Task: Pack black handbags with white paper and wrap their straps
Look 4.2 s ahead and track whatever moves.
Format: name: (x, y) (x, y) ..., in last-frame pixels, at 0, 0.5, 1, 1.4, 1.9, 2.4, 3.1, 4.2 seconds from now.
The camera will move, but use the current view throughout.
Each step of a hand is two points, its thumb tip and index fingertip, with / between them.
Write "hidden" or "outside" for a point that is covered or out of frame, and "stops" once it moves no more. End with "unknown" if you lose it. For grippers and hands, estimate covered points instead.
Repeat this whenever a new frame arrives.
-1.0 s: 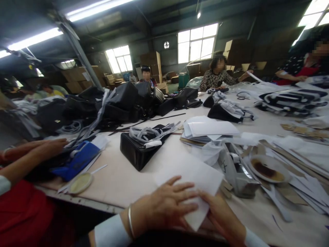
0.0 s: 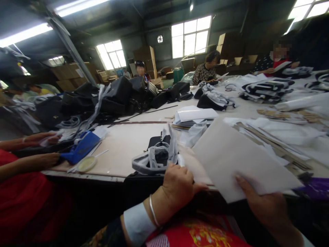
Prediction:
white paper sheet: (239, 162) (244, 159) (243, 157) (217, 173) (189, 176) (178, 183) (179, 185) (177, 182)
black handbag with wrapped straps: (157, 165) (181, 188) (182, 188) (178, 186) stops
left hand: (207, 188)/(188, 181) (207, 221)/(202, 210) (171, 189)/(177, 189) (167, 126)/(165, 118) (161, 188)/(157, 183) (167, 203)/(167, 192) (174, 176)/(179, 165) (169, 178)/(166, 167)
right hand: (237, 178)/(241, 173) (241, 184)/(243, 178) (246, 174)/(248, 163) (231, 181)/(230, 173) (199, 175)/(197, 173) (188, 181)/(191, 180) (200, 183)/(203, 173) (199, 185)/(204, 192)

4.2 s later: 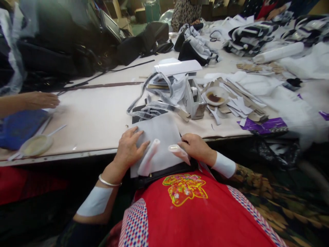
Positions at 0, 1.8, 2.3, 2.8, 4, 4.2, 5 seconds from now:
white paper sheet: (157, 144) (153, 153) stops
right hand: (179, 142)/(183, 147) (178, 121)/(178, 109) (173, 104)/(171, 103) (178, 122)/(178, 122) (126, 62)/(144, 82) (128, 36)/(133, 64) (151, 79)/(148, 83)

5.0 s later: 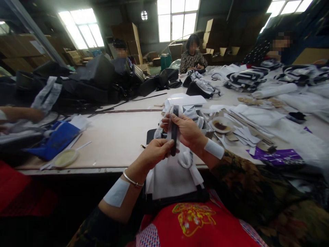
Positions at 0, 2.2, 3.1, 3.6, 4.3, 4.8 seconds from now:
left hand: (176, 140)/(177, 151) outside/(48, 128) (138, 138)/(139, 142) (147, 153)/(150, 159) (156, 160)/(150, 168) (151, 161)/(151, 168)
right hand: (171, 113)/(169, 116) (152, 129)/(155, 128) (152, 155)/(152, 157) (153, 153)/(154, 161) (156, 161)/(156, 163) (156, 157)/(157, 162)

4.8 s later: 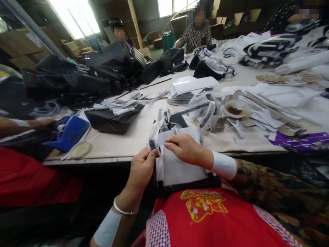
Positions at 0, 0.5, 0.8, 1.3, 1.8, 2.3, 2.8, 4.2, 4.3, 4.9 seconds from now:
left hand: (159, 151)/(159, 157) (163, 156)/(165, 158) (165, 151)/(163, 161) (171, 160)/(172, 167) (169, 151)/(168, 158) (171, 157)/(173, 160) (168, 151)/(168, 152) (123, 130)/(120, 136) (120, 118)/(116, 126) (150, 140)/(151, 140)
right hand: (164, 147)/(165, 151) (161, 154)/(168, 160) (169, 155)/(169, 158) (166, 150)/(176, 153) (171, 159)/(172, 160) (167, 150)/(176, 154) (166, 155)/(170, 159) (161, 123)/(162, 125) (164, 129)/(165, 130) (152, 127)/(158, 139)

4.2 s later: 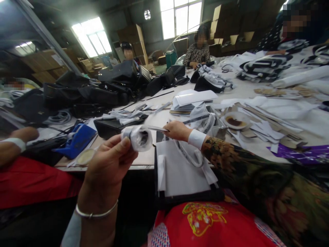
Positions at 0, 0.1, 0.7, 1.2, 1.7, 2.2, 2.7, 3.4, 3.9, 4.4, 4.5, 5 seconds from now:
left hand: (133, 139)/(130, 144) (131, 129)/(127, 136) (155, 149)/(155, 149) (156, 158)/(157, 164) (162, 162)/(163, 165) (162, 160)/(161, 168) (166, 160)/(166, 167) (166, 151)/(161, 157) (171, 160)/(172, 165) (167, 141)/(171, 141) (165, 141)/(168, 141) (160, 145)/(159, 143)
right hand: (165, 133)/(165, 135) (167, 138)/(168, 140) (157, 137)/(162, 148) (160, 164)/(165, 166) (161, 156)/(168, 164) (162, 163)/(170, 169) (166, 159)/(171, 166) (166, 161)/(167, 162) (166, 153)/(172, 156) (166, 157)/(172, 161) (168, 154)/(173, 157) (165, 153)/(173, 155)

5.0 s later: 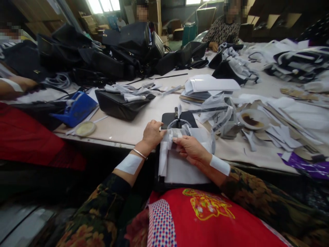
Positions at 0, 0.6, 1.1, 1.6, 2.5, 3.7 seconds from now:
left hand: (165, 130)/(164, 127) (163, 156)/(164, 156) (170, 156)/(166, 157) (170, 157)/(168, 156) (168, 160)/(166, 158) (174, 155)/(174, 156)
right hand: (171, 139)/(179, 142) (174, 145)/(180, 147) (166, 156)/(174, 157) (167, 154)/(175, 158) (167, 157)/(175, 163) (172, 160)/(176, 168)

